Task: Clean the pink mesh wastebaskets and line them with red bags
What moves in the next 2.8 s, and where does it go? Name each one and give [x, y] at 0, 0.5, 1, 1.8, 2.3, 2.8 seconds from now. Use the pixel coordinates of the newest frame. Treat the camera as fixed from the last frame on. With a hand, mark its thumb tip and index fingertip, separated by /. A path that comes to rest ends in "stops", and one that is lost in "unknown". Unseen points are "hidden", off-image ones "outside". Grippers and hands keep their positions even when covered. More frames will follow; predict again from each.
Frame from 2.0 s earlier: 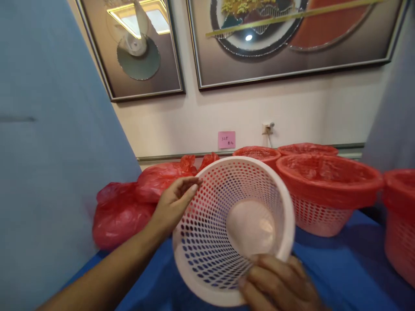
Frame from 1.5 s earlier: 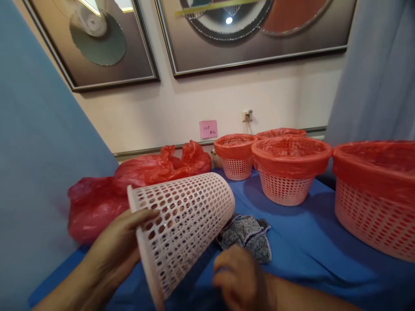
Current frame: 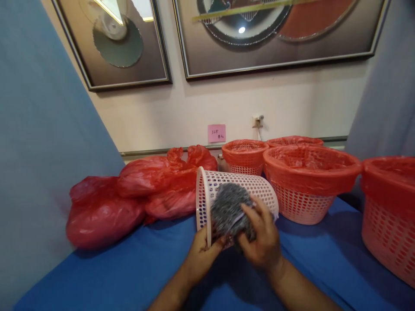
pale pink mesh wastebasket: [233, 199] [229, 207] [229, 199] [228, 198] [225, 198] [221, 202]
gray speckled cleaning cloth: [231, 212] [261, 206] [231, 230] [226, 234] [230, 227] [252, 210]
left hand: [226, 240]/[227, 220] [226, 249]/[232, 245] [232, 252]/[230, 233] [225, 251]/[227, 246] [223, 241]/[225, 237] [223, 251]/[228, 238]
right hand: [243, 228]/[243, 204] [266, 212]/[263, 195] [239, 252]/[229, 233] [233, 259]/[223, 240] [239, 246]/[230, 228] [255, 218]/[253, 201]

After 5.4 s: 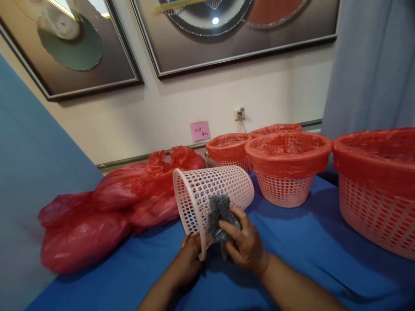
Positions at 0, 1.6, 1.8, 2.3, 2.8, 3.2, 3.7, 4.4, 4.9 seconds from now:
gray speckled cleaning cloth: [221, 221] [240, 200] [238, 203] [242, 202] [236, 204] [219, 219] [238, 203] [230, 207] [247, 202]
right hand: [232, 235]/[223, 218] [243, 196]/[239, 183] [241, 206]/[237, 190] [247, 201]/[244, 186] [242, 207]/[238, 190] [229, 239]/[219, 224] [241, 210]/[237, 194] [239, 218]/[232, 199] [249, 199]/[249, 186]

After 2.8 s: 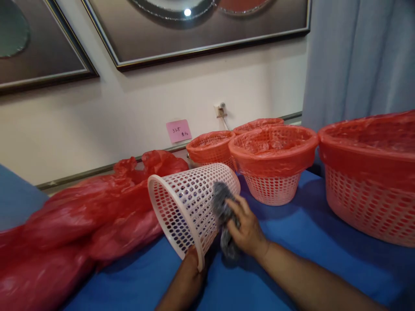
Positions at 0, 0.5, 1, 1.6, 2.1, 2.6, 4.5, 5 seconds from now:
pale pink mesh wastebasket: [193, 207] [190, 205] [187, 211] [192, 205] [194, 208] [200, 202] [193, 206] [195, 202]
gray speckled cleaning cloth: [225, 216] [204, 243] [227, 215] [218, 223] [237, 211] [215, 228] [229, 215] [236, 210]
left hand: [212, 255]/[217, 234] [211, 273]/[209, 240] [213, 265]/[213, 234] [214, 260]/[224, 241] [207, 258]/[207, 234] [213, 256]/[216, 236] [207, 252]/[210, 234] [209, 251]/[215, 234]
right hand: [232, 219]/[225, 199] [220, 267]/[204, 252] [230, 223]/[225, 204] [229, 234]/[219, 214] [239, 207]/[238, 191] [228, 238]/[217, 218] [234, 218]/[228, 200] [239, 209]/[235, 190]

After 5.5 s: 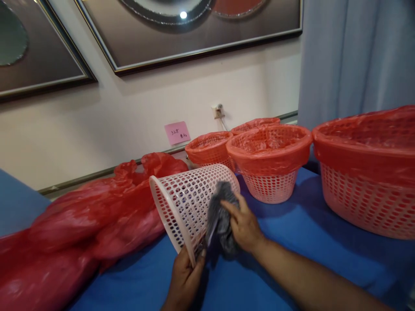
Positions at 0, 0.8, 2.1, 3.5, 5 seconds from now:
pale pink mesh wastebasket: [194, 203] [194, 204] [195, 202] [197, 203] [189, 213]
gray speckled cleaning cloth: [222, 217] [234, 210] hidden [205, 215] [224, 199]
right hand: [232, 216]/[221, 203] [238, 203]/[235, 188] unknown

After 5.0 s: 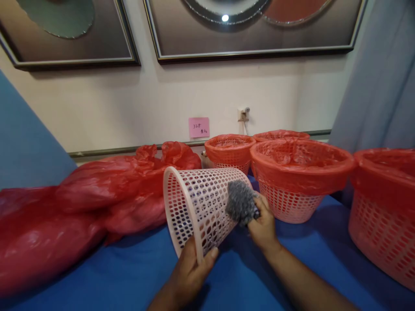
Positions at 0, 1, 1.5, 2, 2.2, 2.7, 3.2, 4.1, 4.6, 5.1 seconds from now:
pale pink mesh wastebasket: [204, 207] [205, 206] [203, 204] [209, 200] [211, 200] [205, 202] [202, 201] [204, 203] [206, 202] [209, 200]
gray speckled cleaning cloth: [242, 202] [244, 203] [228, 216] [229, 224] [223, 222] [237, 206] [245, 205] [224, 219] [239, 205] [226, 221]
left hand: [213, 246]/[214, 220] [218, 256]/[224, 230] [219, 266]/[232, 234] [232, 263]/[236, 233] [222, 256]/[224, 228] [220, 255]/[230, 229] [212, 256]/[228, 230] [222, 260]/[228, 232] unknown
right hand: [244, 214]/[242, 203] [246, 212]/[240, 196] [238, 232]/[230, 215] [241, 249]/[232, 232] [236, 246]/[224, 230] [243, 220]/[238, 203] [247, 204]/[245, 192] [237, 236]/[229, 218] [244, 216]/[240, 199] [239, 232]/[231, 215]

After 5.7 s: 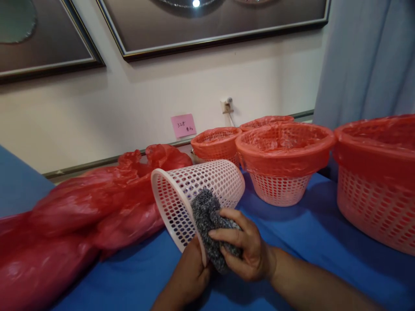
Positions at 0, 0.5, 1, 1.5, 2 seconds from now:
gray speckled cleaning cloth: [213, 227] [226, 203] [216, 218] [211, 223] [233, 199]
right hand: [226, 243]/[213, 228] [235, 212]/[229, 197] [231, 226]/[220, 212] [226, 234]/[214, 218] [237, 203]/[231, 190]

